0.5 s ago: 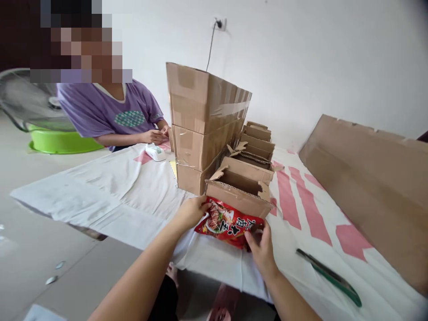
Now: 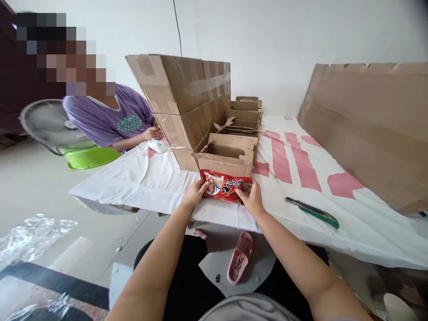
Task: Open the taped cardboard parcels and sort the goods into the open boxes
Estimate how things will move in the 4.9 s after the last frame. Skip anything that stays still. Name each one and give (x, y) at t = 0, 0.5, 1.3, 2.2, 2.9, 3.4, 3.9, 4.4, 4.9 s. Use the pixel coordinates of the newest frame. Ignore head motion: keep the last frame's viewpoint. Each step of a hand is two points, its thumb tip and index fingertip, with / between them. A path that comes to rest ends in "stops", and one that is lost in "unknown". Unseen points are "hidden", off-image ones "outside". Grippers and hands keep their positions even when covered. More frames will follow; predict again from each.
right hand: (237, 189)/(248, 177) (239, 188)/(248, 179) (237, 190)/(243, 193) (237, 197)/(236, 187) (236, 198)/(236, 194) (240, 193)/(238, 195) (242, 194)/(239, 189) stops

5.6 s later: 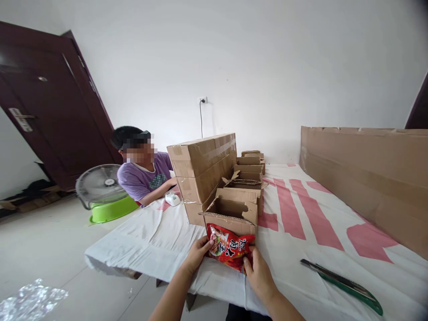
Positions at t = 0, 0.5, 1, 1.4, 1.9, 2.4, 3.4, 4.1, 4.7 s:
left hand: (214, 240)/(217, 241) (214, 240)/(217, 241) (214, 241)/(217, 241) (217, 252)/(217, 244) (216, 252)/(218, 242) (216, 252)/(217, 239) (216, 249)/(218, 240) stops

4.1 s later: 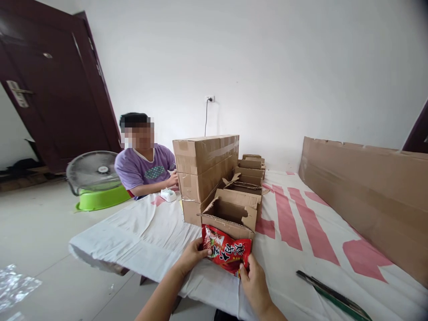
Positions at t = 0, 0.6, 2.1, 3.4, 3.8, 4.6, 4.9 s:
red snack packet: (226, 250) (225, 248) (224, 249) (222, 240) stops
small taped cardboard parcel: hidden (145, 205) (169, 247) (231, 284) (249, 286) (264, 281) (263, 282)
left hand: (212, 252)/(214, 244) (212, 249)/(212, 244) (164, 269)/(165, 256) (183, 286)/(183, 262) (202, 287)/(208, 255) (222, 279)/(227, 247) (223, 276)/(227, 247)
right hand: (242, 263)/(241, 263) (240, 267)/(239, 258) (237, 269)/(239, 261) (270, 291)/(266, 278) (293, 288)/(283, 279) (325, 313)/(307, 287) (339, 298)/(336, 285)

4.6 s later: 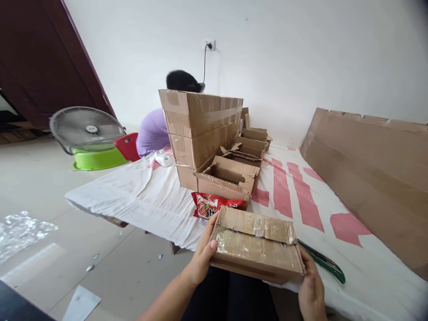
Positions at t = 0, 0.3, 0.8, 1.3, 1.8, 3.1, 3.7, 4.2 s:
small taped cardboard parcel: (256, 244) (255, 245) (253, 248) (247, 251) (251, 248) stops
green utility knife: (322, 261) (314, 255) (317, 231) (251, 233) (287, 240) (291, 241) (283, 243) (281, 243)
right hand: (306, 269)/(293, 247) (318, 256)/(317, 246) (323, 245)/(321, 227) (278, 234)/(262, 230) (320, 245)/(299, 242) (324, 250)/(304, 244) (322, 252)/(295, 247) (317, 255)/(292, 248)

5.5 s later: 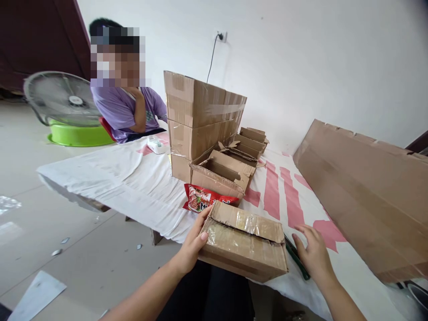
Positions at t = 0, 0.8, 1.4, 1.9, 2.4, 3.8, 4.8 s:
left hand: (205, 230)/(213, 207) (205, 231)/(214, 207) (204, 232)/(213, 207) (205, 232)/(214, 207) (206, 230)/(215, 206) (208, 229)/(214, 206) (240, 245)/(248, 223)
right hand: (294, 235)/(293, 229) (254, 235)/(248, 236) (258, 229)/(252, 224) (257, 235)/(249, 237) (253, 234)/(245, 238) (251, 235)/(243, 233) (253, 244)/(255, 230)

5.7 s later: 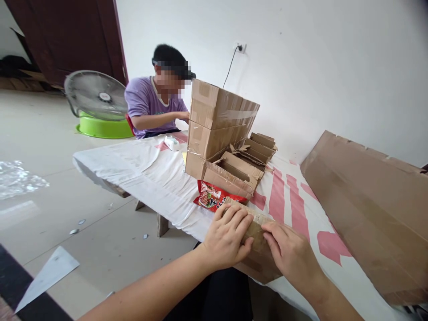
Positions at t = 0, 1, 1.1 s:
left hand: (252, 238)/(256, 219) (261, 256)/(255, 220) (261, 255)/(255, 220)
right hand: (270, 233)/(262, 230) (265, 234)/(264, 237) (265, 232)/(264, 239)

